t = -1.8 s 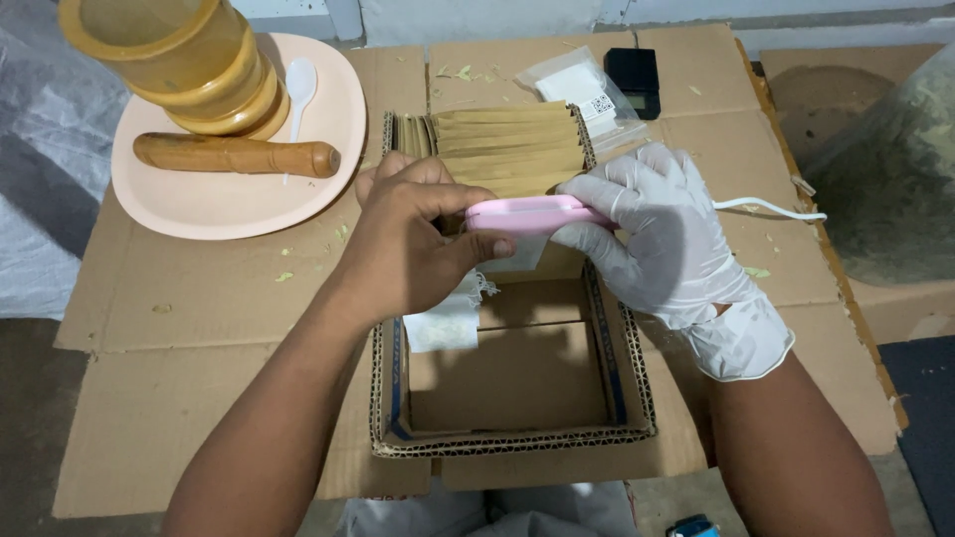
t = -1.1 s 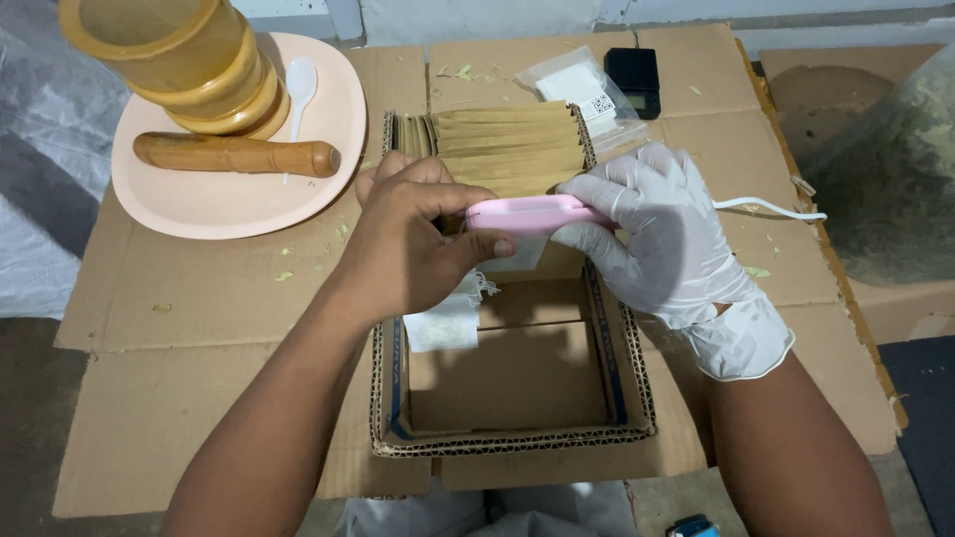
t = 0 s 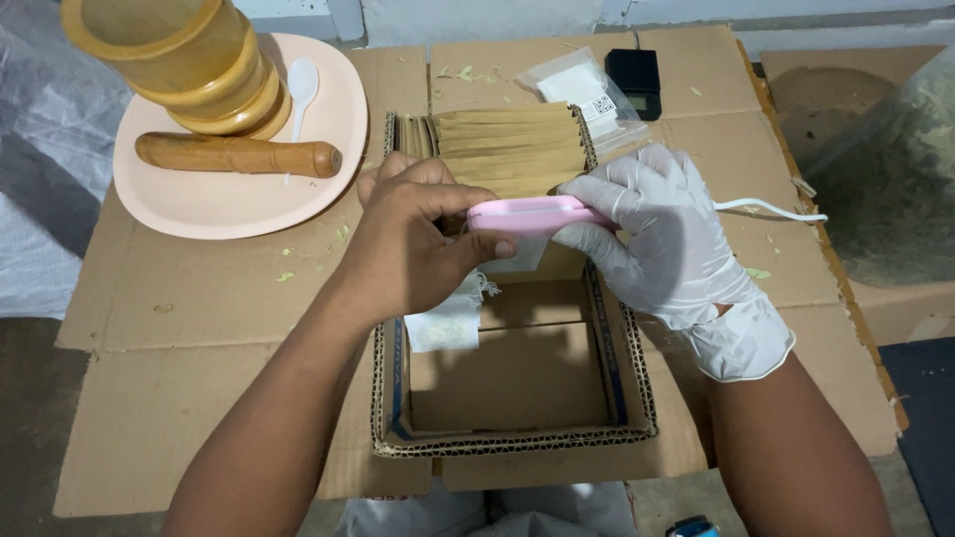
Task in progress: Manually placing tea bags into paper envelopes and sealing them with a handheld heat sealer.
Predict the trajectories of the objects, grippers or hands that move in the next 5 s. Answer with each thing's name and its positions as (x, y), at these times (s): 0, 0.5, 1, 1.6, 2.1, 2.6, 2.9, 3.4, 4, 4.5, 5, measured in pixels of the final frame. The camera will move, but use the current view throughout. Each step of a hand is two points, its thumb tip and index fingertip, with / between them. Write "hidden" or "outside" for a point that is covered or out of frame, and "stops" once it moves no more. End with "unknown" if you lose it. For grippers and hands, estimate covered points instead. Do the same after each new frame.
pink handheld heat sealer: (549, 215) (549, 215) (563, 217) (567, 219) (566, 220) (567, 216) (566, 214) (573, 206) (667, 203) (794, 195) (788, 220)
white tea bag: (519, 255) (519, 255) (533, 251) (533, 255) (532, 255) (535, 270) stops
left hand: (517, 250)/(507, 213) (518, 251)/(506, 213) (528, 260)/(515, 208) (521, 252)/(510, 209) (519, 249)/(511, 211) (524, 262)/(512, 202) (523, 260)/(512, 197) (527, 259)/(511, 166) (605, 243)/(601, 140) (717, 202)/(730, 138) (712, 218)/(721, 178)
right hand: (556, 227)/(559, 195) (557, 228)/(561, 194) (577, 224)/(581, 195) (584, 223)/(587, 193) (585, 223)/(586, 195) (579, 231)/(585, 184) (576, 233)/(584, 181) (584, 226)/(578, 169) (687, 233)/(683, 164) (764, 234)/(812, 166) (765, 249)/(802, 200)

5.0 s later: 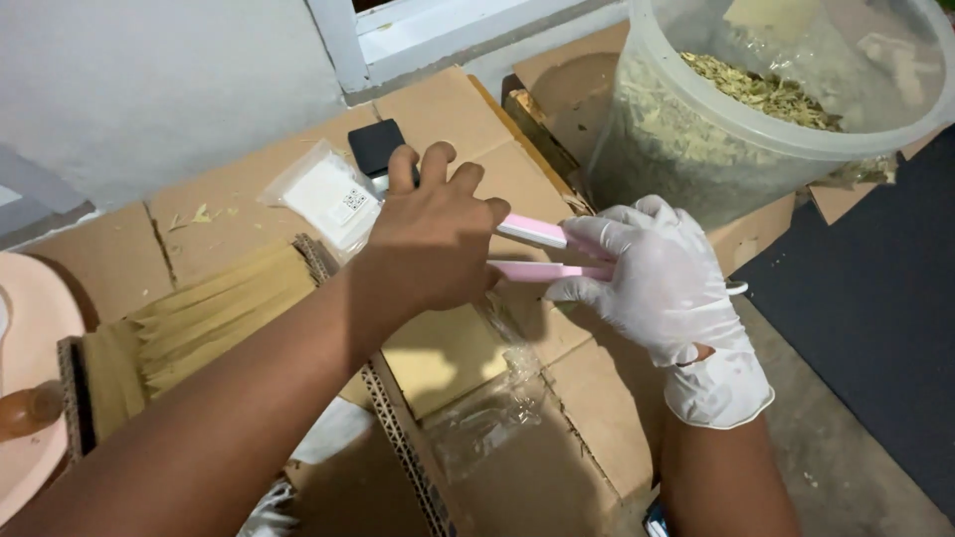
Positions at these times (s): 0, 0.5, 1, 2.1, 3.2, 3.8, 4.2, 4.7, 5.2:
pink handheld heat sealer: (560, 252) (553, 251) (561, 267) (542, 268) (500, 259) outside stops
brown paper envelope: (440, 355) (440, 355) (440, 355) (440, 355) (437, 312) (408, 293) (226, 387) outside outside
left hand: (496, 276)/(489, 229) (497, 279)/(485, 225) (500, 279)/(489, 239) (452, 271)/(454, 254) (430, 252)/(430, 247) (381, 262)/(349, 225) (236, 408)/(207, 359) outside/(129, 416) outside/(155, 392)
right hand: (554, 287)/(566, 225) (542, 290)/(556, 233) (539, 302)/(565, 265) (545, 262)/(561, 233) (497, 276)/(513, 244) (487, 305)/(486, 220) (335, 297)/(338, 196) (110, 492)/outside (153, 493)/(29, 354)

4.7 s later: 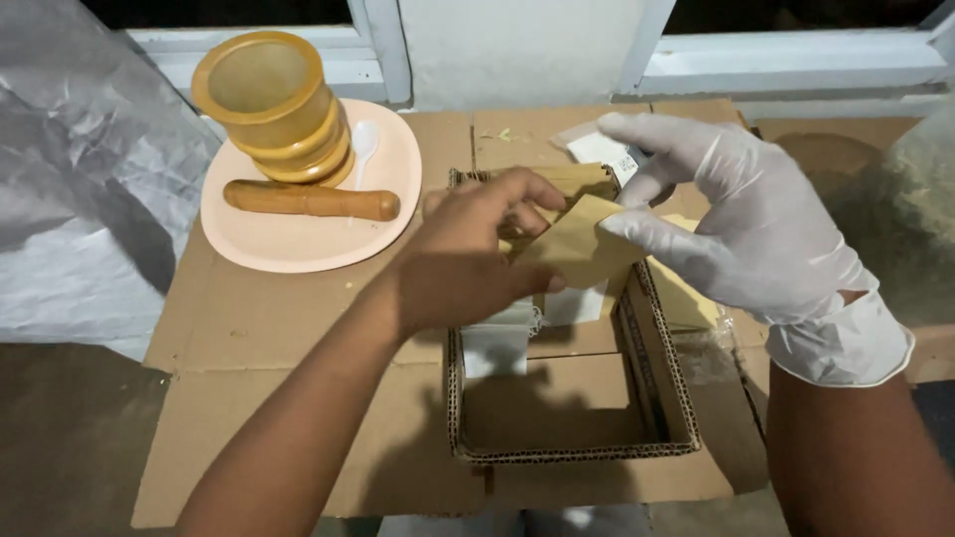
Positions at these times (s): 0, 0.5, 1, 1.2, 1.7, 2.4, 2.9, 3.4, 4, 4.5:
brown paper envelope: (582, 248) (614, 262) (563, 289) (570, 273) (611, 260) (600, 271) (589, 287) (606, 274) (564, 305) (557, 308)
left hand: (565, 279)/(563, 207) (596, 288)/(590, 199) (585, 264)/(573, 216) (582, 256)/(565, 209) (579, 255)/(564, 212) (567, 259)/(541, 176) (571, 282)/(561, 203) (570, 285)/(562, 204) (560, 283)/(565, 213) (570, 299)/(563, 206)
right hand: (614, 221)/(611, 123) (637, 232)/(632, 132) (589, 258)/(588, 168) (601, 251)/(599, 176) (645, 231)/(647, 159) (621, 247)/(622, 182) (612, 261)/(609, 198) (631, 246)/(633, 180) (586, 281)/(576, 215) (581, 274)/(575, 201)

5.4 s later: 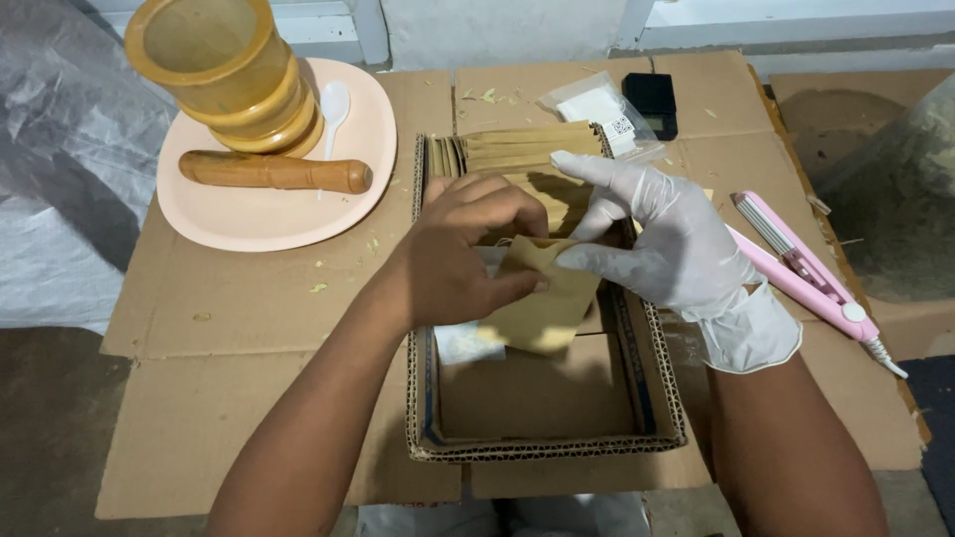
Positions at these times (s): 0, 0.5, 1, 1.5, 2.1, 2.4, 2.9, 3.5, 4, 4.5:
left hand: (546, 285)/(536, 243) (551, 281)/(552, 246) (545, 260)/(552, 234) (539, 254)/(548, 234) (544, 267)/(554, 252) (544, 266)/(555, 250) (547, 271)/(555, 251) (541, 264)/(537, 261) (549, 265)/(546, 260) (544, 242)/(533, 243)
right hand: (563, 260)/(563, 162) (560, 258)/(557, 166) (563, 251)/(561, 158) (590, 219)/(575, 160) (578, 231)/(560, 188) (572, 237)/(554, 194) (571, 235)/(557, 193) (564, 226)/(562, 172) (560, 227)/(563, 164) (560, 231)/(563, 161)

